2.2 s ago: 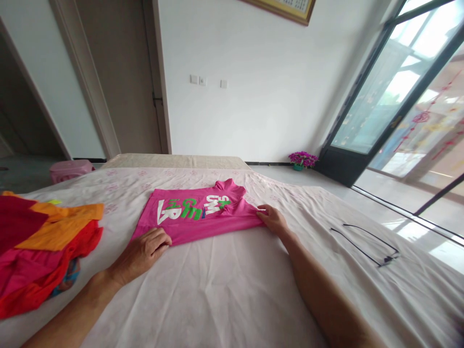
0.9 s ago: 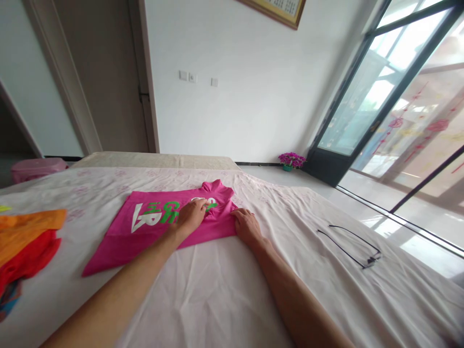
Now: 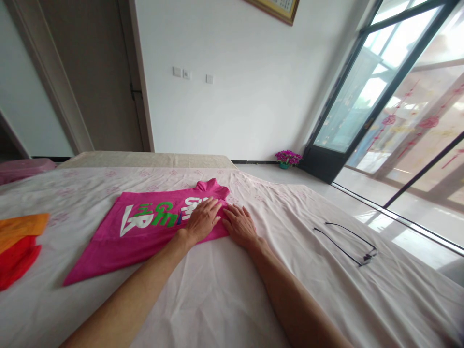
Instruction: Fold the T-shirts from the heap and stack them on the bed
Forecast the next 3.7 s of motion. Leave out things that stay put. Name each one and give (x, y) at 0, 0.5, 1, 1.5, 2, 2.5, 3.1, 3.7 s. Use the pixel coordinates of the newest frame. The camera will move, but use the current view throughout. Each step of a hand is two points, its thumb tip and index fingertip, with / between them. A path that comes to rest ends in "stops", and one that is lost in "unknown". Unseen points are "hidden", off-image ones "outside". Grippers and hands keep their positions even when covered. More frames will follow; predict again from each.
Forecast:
left hand: (217, 217)/(221, 205) (210, 233)/(211, 215) (141, 234)/(147, 218) (131, 232)/(137, 217) (134, 234)/(138, 218) (130, 231)/(135, 218) unknown
right hand: (224, 220)/(222, 210) (225, 220)/(226, 208) (224, 220)/(226, 208) (225, 219)/(226, 208) (224, 220)/(226, 208) (225, 220)/(226, 208) (224, 192)/(222, 190) (210, 185)/(212, 181)

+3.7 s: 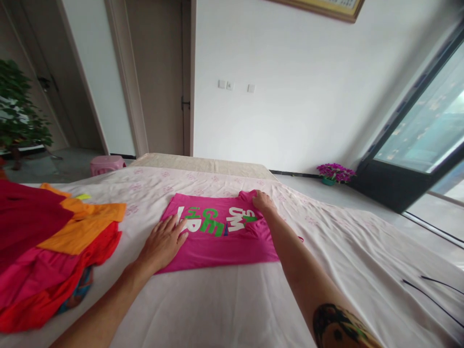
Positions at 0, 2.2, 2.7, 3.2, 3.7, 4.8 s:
pink printed T-shirt: (218, 230) (217, 236) (219, 243) (225, 242) (228, 240) (219, 242)
left hand: (185, 234)/(187, 221) (175, 220)/(178, 211) (152, 224)/(161, 226) (190, 236)/(194, 235) (185, 235)/(187, 237) (165, 237)/(173, 238)

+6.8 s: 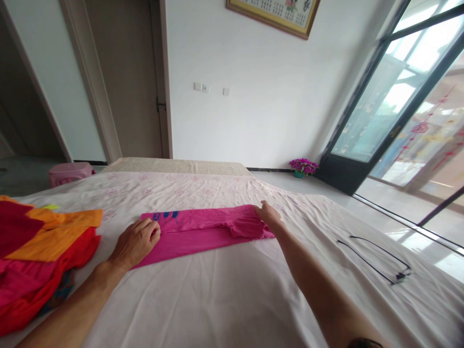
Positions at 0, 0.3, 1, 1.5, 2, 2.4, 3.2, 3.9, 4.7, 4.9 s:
pink printed T-shirt: (201, 230) (201, 229) (200, 230) (200, 230) (200, 230) (200, 230) (199, 230) (228, 220) (240, 221) (239, 222)
left hand: (158, 230)/(157, 235) (161, 229)/(159, 235) (152, 225)/(150, 232) (190, 223)/(189, 213) (170, 231)/(168, 217) (150, 229)/(142, 224) (152, 224)/(149, 234) (221, 215)/(220, 216) (239, 246)/(239, 228) (240, 245)/(240, 232)
right hand: (256, 207)/(261, 203) (258, 205)/(256, 199) (234, 229)/(230, 216) (234, 228)/(231, 216) (233, 227)/(233, 214) (233, 227)/(233, 214) (234, 226)/(233, 215) (214, 221)/(210, 219) (258, 211)/(253, 204) (266, 214)/(264, 203)

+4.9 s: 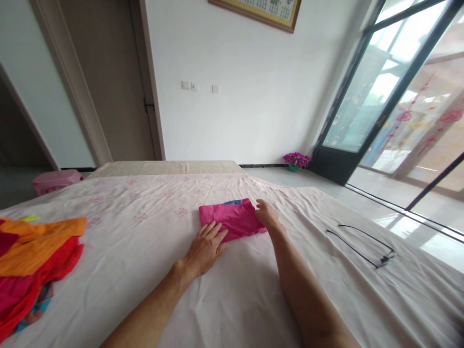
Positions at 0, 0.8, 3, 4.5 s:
pink printed T-shirt: (231, 219) (227, 222) (184, 238) (207, 234)
left hand: (228, 243)/(228, 229) (212, 216)/(207, 208) (163, 233)/(161, 235) (199, 218)/(199, 207)
right hand: (256, 209)/(254, 199) (248, 210)/(252, 206) (182, 231)/(188, 215) (209, 216)/(204, 213)

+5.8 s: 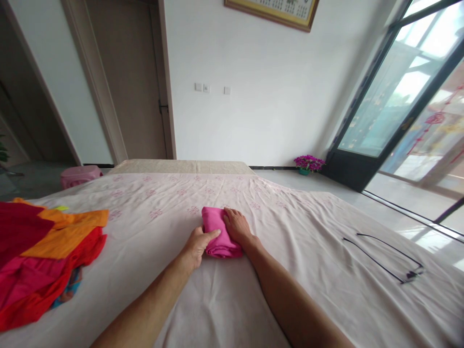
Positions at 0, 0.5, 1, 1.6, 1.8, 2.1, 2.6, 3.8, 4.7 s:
pink printed T-shirt: (220, 234) (218, 214) (219, 230) (212, 232) stops
left hand: (223, 230)/(220, 228) (205, 225)/(221, 217) (207, 223)/(208, 225) (186, 218)/(188, 213) (184, 220)/(184, 219) (185, 227)/(190, 214) (186, 226)/(192, 224) (194, 226)/(194, 215) (197, 226)/(196, 226)
right hand: (226, 215)/(224, 209) (236, 201)/(225, 211) (231, 210)/(231, 203) (226, 217)/(224, 212) stops

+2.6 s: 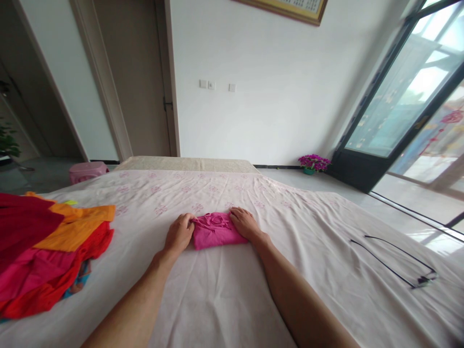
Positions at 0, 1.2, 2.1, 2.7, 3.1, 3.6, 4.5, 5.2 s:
pink printed T-shirt: (217, 230) (217, 231) (218, 231) (219, 232) (219, 235) (217, 232) (208, 214) (211, 212)
left hand: (191, 224)/(196, 221) (199, 224)/(198, 213) (202, 223)/(201, 224) (209, 222)/(205, 222) (216, 224)/(217, 224) (214, 221)/(217, 217) (203, 208)/(204, 204) (205, 209)/(204, 204)
right hand: (231, 214)/(228, 212) (231, 214)/(228, 211) (230, 214)/(227, 212) (230, 214)/(227, 213) (230, 215)/(227, 214) (232, 213)/(227, 218) (231, 206)/(228, 216) (224, 207)/(222, 206)

